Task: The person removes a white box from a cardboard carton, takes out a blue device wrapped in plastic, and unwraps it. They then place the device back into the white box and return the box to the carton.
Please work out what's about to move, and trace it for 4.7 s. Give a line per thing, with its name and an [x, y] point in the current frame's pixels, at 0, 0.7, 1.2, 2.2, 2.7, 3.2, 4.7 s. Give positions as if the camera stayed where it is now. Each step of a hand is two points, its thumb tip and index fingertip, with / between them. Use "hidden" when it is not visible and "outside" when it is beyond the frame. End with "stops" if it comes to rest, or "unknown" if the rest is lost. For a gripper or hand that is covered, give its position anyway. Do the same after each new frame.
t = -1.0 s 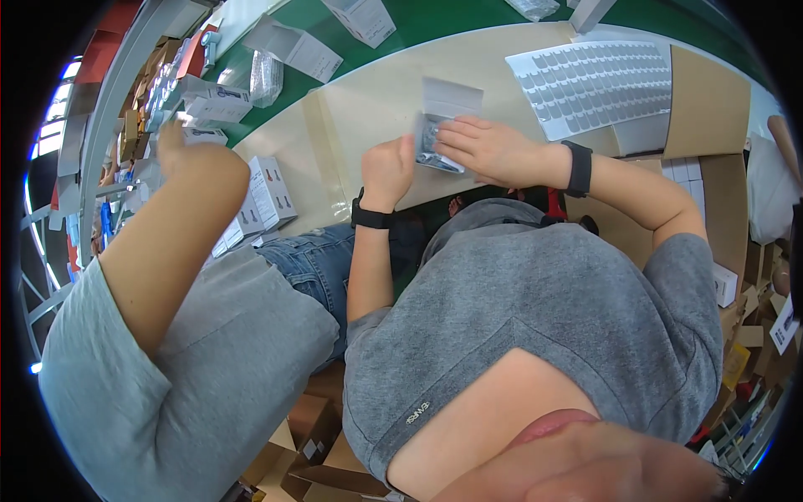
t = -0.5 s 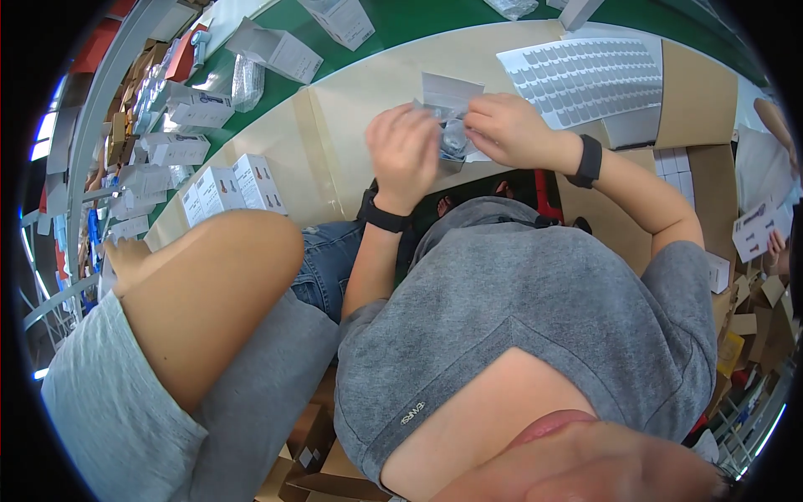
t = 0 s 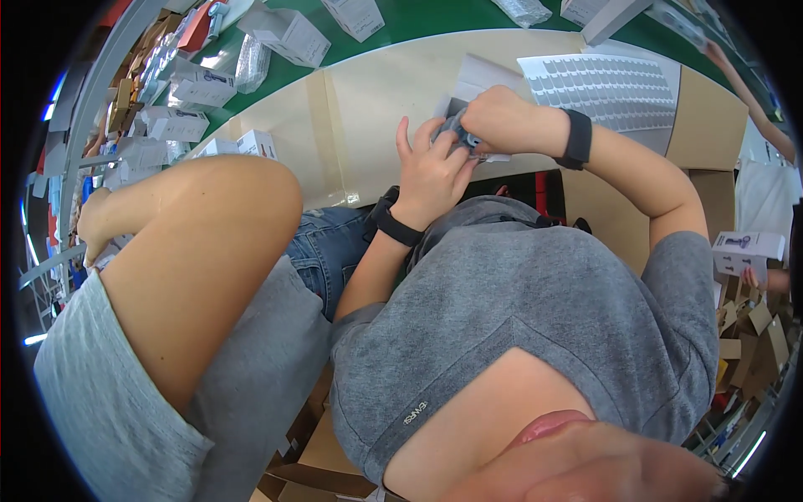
white product box: [474, 115] [518, 88] [510, 107] [476, 112] [472, 106] outside outside
light blue device in plastic wrap: [460, 129] [544, 103] [521, 147] [481, 139] [460, 109] outside hidden
left hand: [469, 162]/[464, 153] [534, 153]/[519, 147] [513, 143]/[524, 113] [482, 157]/[483, 118] [476, 145]/[469, 109] [322, 99]/[300, 70] [630, 207]/[624, 204]
right hand: [491, 142]/[477, 123] [563, 109]/[573, 43] [540, 172]/[528, 160] [530, 150]/[514, 96] [489, 168]/[490, 76] [401, 17]/outside [623, 383]/[649, 351]

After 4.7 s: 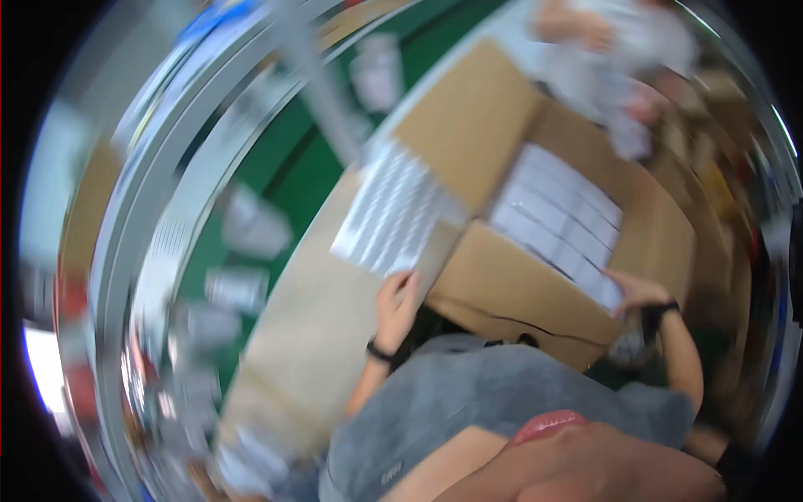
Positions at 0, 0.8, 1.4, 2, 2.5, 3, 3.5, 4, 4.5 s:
white product box: [607, 292] [526, 303] [382, 312] [314, 313] [344, 306] [360, 299] [355, 306] [349, 296] [354, 289]
left hand: [416, 278]/[419, 277] [370, 292]/[371, 289] [395, 351]/[370, 258] [339, 306]/[310, 275] [369, 313]/[328, 284] [374, 311]/[348, 290] [336, 306]/[344, 321] [365, 310]/[357, 300] [368, 317]/[364, 320]
right hand: [614, 317]/[606, 271] [628, 264]/[630, 238] [429, 284]/[359, 279] [356, 274]/[319, 262] [367, 287]/[361, 268] [367, 256]/[360, 253] [389, 320]/[379, 315] [379, 312]/[370, 308] [371, 305]/[371, 293]

